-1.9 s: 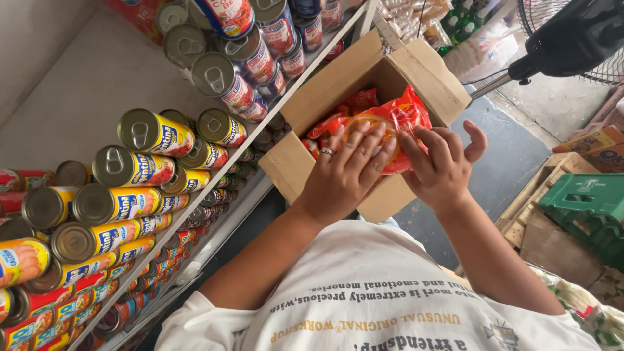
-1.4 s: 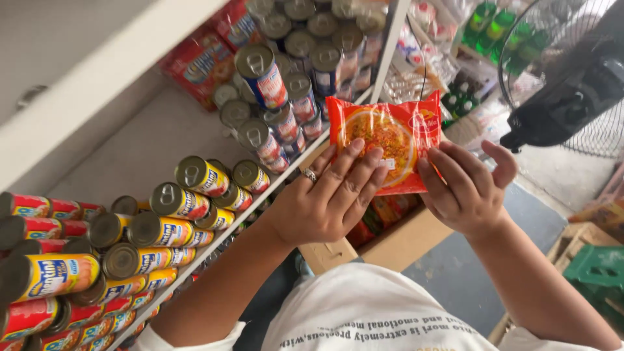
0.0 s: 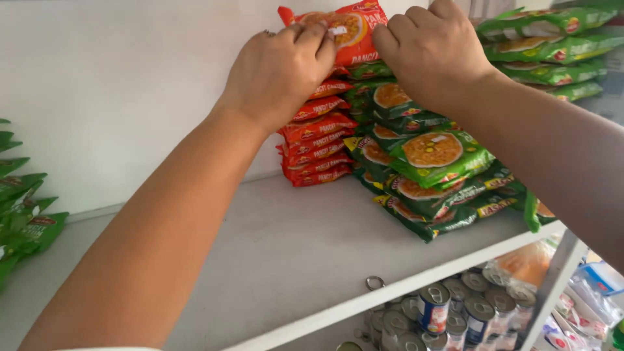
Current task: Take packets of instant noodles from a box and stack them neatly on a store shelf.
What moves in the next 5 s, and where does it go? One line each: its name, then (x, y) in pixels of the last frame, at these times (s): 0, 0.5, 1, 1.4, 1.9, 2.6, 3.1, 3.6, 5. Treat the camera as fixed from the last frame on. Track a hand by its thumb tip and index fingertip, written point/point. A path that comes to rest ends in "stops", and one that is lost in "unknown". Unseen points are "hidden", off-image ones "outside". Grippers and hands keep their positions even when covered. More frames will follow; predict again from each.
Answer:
red instant noodle packet: (336, 34) (287, 21) (290, 20) (298, 38) (293, 37) (305, 26) stops
left hand: (307, 56)/(323, 33) (293, 32)/(303, 15) (295, 34)/(302, 28) (296, 43)/(303, 38) (305, 57)/(305, 25) (323, 63)/(324, 25) (358, 110)/(363, 76) (458, 308)/(464, 271) outside
right hand: (399, 52)/(402, 48) (365, 30)/(364, 21) (353, 32)/(347, 21) (355, 45)/(348, 36) (355, 46)/(331, 6) (380, 46)/(345, 7) (417, 110)/(395, 71) (527, 312)/(479, 264) outside

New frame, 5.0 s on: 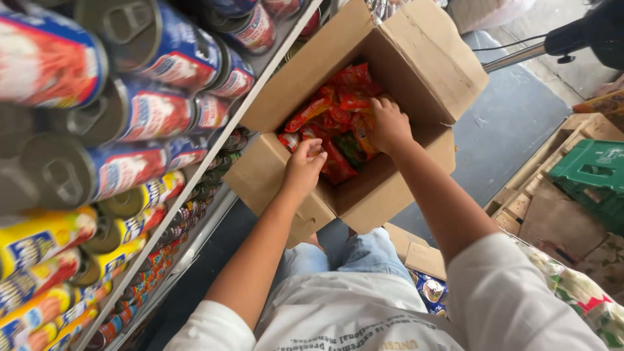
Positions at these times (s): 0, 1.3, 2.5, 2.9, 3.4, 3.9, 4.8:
red instant noodle packet: (369, 127) (355, 131) (369, 170) (313, 304) hidden hidden hidden
left hand: (325, 155)/(321, 142) (345, 157)/(338, 131) (347, 311)/(363, 330) outside unknown
right hand: (370, 130)/(372, 99) (404, 128)/(373, 131) (459, 176)/(420, 156) outside unknown

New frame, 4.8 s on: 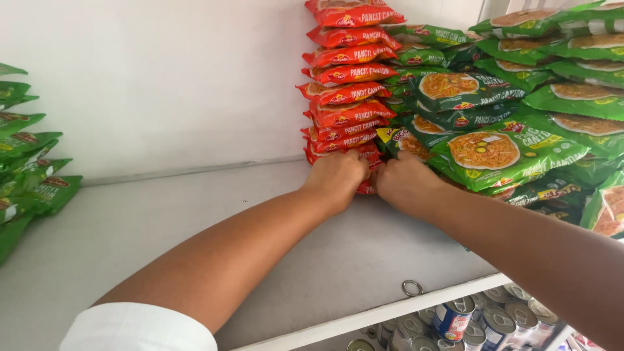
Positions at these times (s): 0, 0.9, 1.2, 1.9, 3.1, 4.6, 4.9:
red instant noodle packet: (363, 174) (349, 178) stops
left hand: (346, 182)/(355, 174) (420, 203)/(406, 187) (554, 275)/(523, 252) outside outside outside outside
right hand: (393, 189)/(394, 187) (433, 206)/(426, 186) (561, 284)/(538, 245) outside outside outside outside

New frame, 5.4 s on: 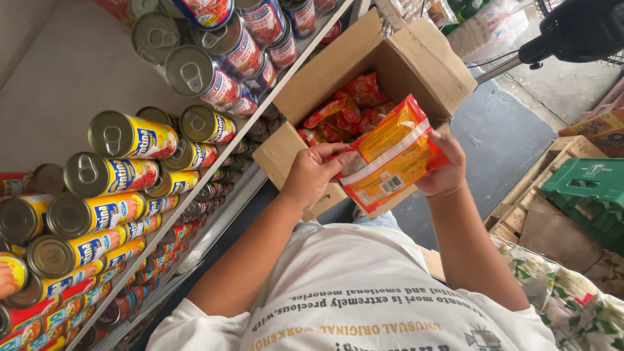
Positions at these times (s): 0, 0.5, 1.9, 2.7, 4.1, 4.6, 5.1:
red instant noodle packet: (390, 156) (390, 153) (389, 230) hidden hidden hidden hidden
left hand: (350, 153)/(356, 148) (325, 164)/(321, 126) (370, 236)/(402, 200) unknown
right hand: (436, 132)/(397, 113) (436, 124)/(420, 127) (457, 191)/(469, 140) unknown

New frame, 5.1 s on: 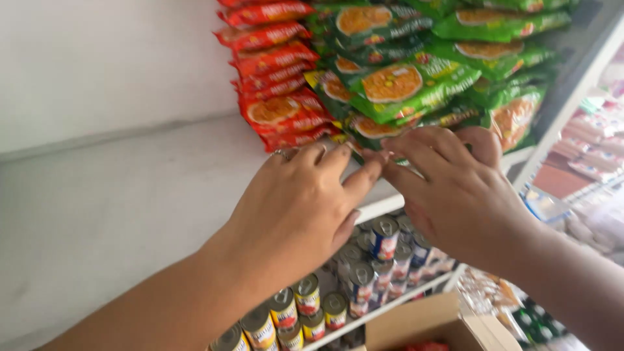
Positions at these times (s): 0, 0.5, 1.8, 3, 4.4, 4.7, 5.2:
left hand: (350, 217)/(375, 154) (454, 329)/(477, 293) outside outside outside (412, 342)/(417, 345) (400, 338)/(413, 337)
right hand: (414, 199)/(383, 165) (493, 333)/(469, 302) outside outside outside outside outside

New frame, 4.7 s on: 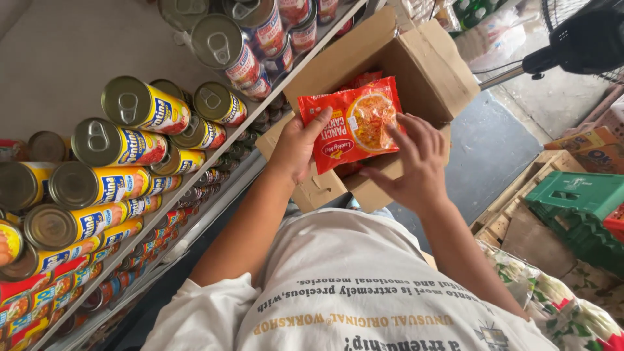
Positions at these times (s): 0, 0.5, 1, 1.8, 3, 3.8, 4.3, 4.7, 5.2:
red instant noodle packet: (351, 123) (367, 137) (360, 126) (382, 122) hidden hidden hidden hidden hidden
left hand: (324, 111)/(332, 108) (307, 115)/(325, 104) (346, 135)/(352, 108) (347, 131)/(321, 85) unknown
right hand: (369, 162)/(394, 126) (409, 149)/(399, 119) (413, 124)/(427, 84) (403, 155)/(414, 128) unknown

